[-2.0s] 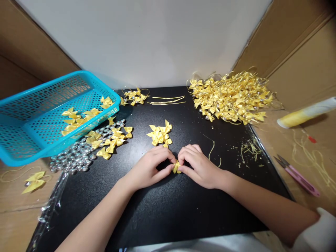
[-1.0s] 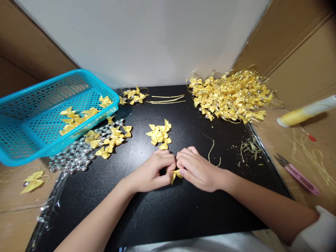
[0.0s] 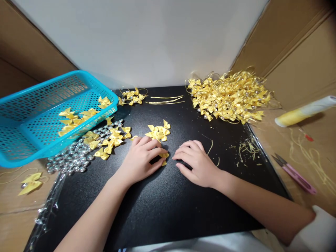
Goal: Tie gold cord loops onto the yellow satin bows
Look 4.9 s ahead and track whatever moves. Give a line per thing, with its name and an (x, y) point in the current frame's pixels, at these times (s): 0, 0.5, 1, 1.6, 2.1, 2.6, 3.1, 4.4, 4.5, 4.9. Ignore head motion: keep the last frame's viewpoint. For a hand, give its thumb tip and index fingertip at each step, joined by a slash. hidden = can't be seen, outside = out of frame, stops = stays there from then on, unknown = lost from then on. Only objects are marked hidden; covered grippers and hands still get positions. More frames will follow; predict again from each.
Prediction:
yellow satin bow: (164, 158) (172, 164) (175, 160) (176, 162) (175, 171) (175, 169) (174, 175) (120, 151) stops
yellow satin bow: hidden (147, 147) (147, 147) (147, 147) (147, 147) (147, 147) (147, 147) (170, 159) (175, 160) (176, 160)
left hand: (165, 158)/(166, 155) (175, 170)/(176, 161) (172, 159)/(174, 161) (171, 162)/(172, 165) (175, 168)/(169, 173) (174, 167)/(171, 172) (174, 169)/(169, 175) (164, 162)/(168, 166) (168, 164)/(174, 167) (172, 163)/(174, 162)
right hand: (177, 164)/(172, 161) (178, 158)/(176, 161) (178, 159)/(177, 161) (177, 162)/(180, 165) (176, 170)/(183, 171) (178, 165)/(178, 167) (177, 169)/(181, 174) (179, 161)/(173, 157) (179, 159)/(173, 154) (178, 159)/(178, 161)

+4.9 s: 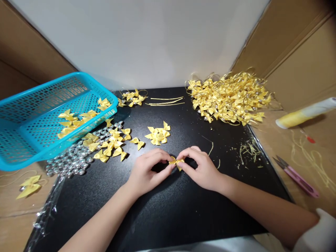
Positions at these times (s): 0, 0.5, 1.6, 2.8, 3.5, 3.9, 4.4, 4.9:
yellow satin bow: (176, 163) (176, 164) (176, 182) hidden hidden hidden hidden hidden
yellow satin bow: hidden hidden hidden (155, 143) (173, 168) stops
left hand: (172, 166)/(174, 164) (171, 165)/(172, 171) (176, 180)/(166, 182) (159, 148)/(160, 144) (171, 163)/(174, 153) (172, 169)/(174, 163) (172, 164)/(176, 158) (172, 160)/(169, 163)
right hand: (179, 162)/(178, 163) (180, 163)/(179, 166) (180, 176)/(184, 183) (179, 168)/(175, 164) (175, 169)/(175, 168) (179, 161)/(179, 164) (179, 162)/(179, 166) (180, 168)/(175, 162)

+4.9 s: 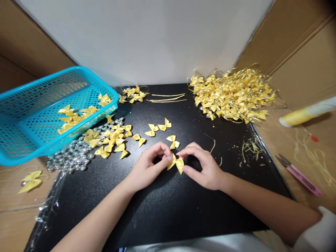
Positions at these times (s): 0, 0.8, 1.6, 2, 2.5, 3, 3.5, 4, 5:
yellow satin bow: (176, 163) (178, 166) (175, 167) (176, 169) (175, 169) (175, 168) (178, 170) (180, 172) (180, 175)
left hand: (174, 157)/(171, 160) (181, 168)/(178, 158) (179, 166)/(180, 147) (179, 168)/(182, 147) (179, 168)/(183, 148) (176, 168)/(186, 151) (174, 167)/(179, 167) (175, 169)/(176, 172) (175, 173)/(168, 179)
right hand: (181, 165)/(177, 159) (179, 160)/(181, 162) (181, 163)/(179, 166) (180, 165)/(180, 167) (180, 166)/(181, 167) (180, 168)/(181, 168) (181, 167)/(183, 171) (181, 167)/(184, 171) (183, 170)/(183, 174)

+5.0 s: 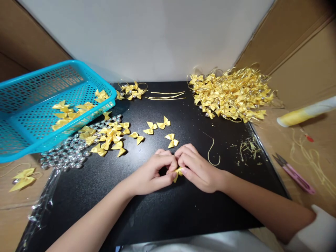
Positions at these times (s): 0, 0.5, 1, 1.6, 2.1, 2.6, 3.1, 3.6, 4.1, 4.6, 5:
yellow satin bow: (178, 174) (134, 138) hidden hidden hidden hidden hidden hidden hidden hidden hidden
yellow satin bow: (172, 140) (171, 141) (173, 145) (176, 152) (177, 154) (175, 156) (175, 163) (178, 169) (178, 169) (178, 176) (179, 177)
left hand: (174, 172)/(167, 178) (139, 136)/(136, 135) (166, 152)/(166, 139) (172, 156)/(171, 146) (173, 156)/(173, 159) (170, 156)/(172, 156) (170, 159)/(174, 163) (173, 163)/(172, 168) (174, 165)/(172, 168) (174, 173)/(167, 177) (175, 175)/(167, 179)
right hand: (181, 168)/(181, 172) (178, 160)/(172, 150) (182, 156)/(176, 151) (178, 159)/(178, 157) (180, 156)/(179, 153) (179, 156)/(181, 161) (177, 162)/(180, 165) (179, 165)/(182, 170) (178, 165)/(183, 171) (178, 170)/(182, 175) (180, 171)/(185, 177)

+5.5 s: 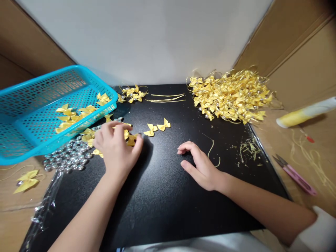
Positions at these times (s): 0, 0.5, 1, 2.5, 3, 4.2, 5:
yellow satin bow: (151, 130) (157, 138) (176, 160) (178, 178) (154, 144) (137, 118) (137, 118)
yellow satin bow: (164, 125) (164, 125) (164, 125) (164, 125) (164, 125) (178, 160) (176, 160)
left hand: (140, 136)/(135, 131) (155, 142)/(155, 144) (171, 155)/(174, 153) (175, 175)/(168, 178) (153, 146)/(148, 153) (174, 159)/(174, 157) (172, 160)/(171, 163)
right hand: (182, 161)/(179, 153) (181, 161)/(178, 154) (181, 155)/(179, 158) (180, 168)/(185, 175) (182, 161)/(178, 155) (180, 155)/(179, 154) (180, 160)/(179, 163)

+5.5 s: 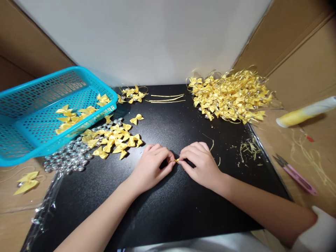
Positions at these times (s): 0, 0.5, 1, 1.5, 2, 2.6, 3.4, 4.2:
yellow satin bow: (177, 161) (176, 161) (178, 179) (177, 177) (134, 134) hidden hidden hidden
gold cord piece: (166, 102) (166, 102) (166, 102) (166, 102) (166, 102) (166, 102) (173, 107) (163, 102)
left hand: (173, 161)/(171, 163) (173, 162)/(171, 164) (175, 175)/(169, 180) (175, 176)/(167, 178) (142, 130)/(138, 130) (150, 118)/(147, 115) (176, 122)/(170, 106) (142, 112)/(142, 110)
right hand: (181, 159)/(181, 163) (178, 161)/(180, 163) (180, 171)/(183, 178) (180, 172)/(183, 178) (182, 160)/(177, 154) (181, 159)/(177, 154) (180, 160)/(178, 157) (181, 159)/(177, 158)

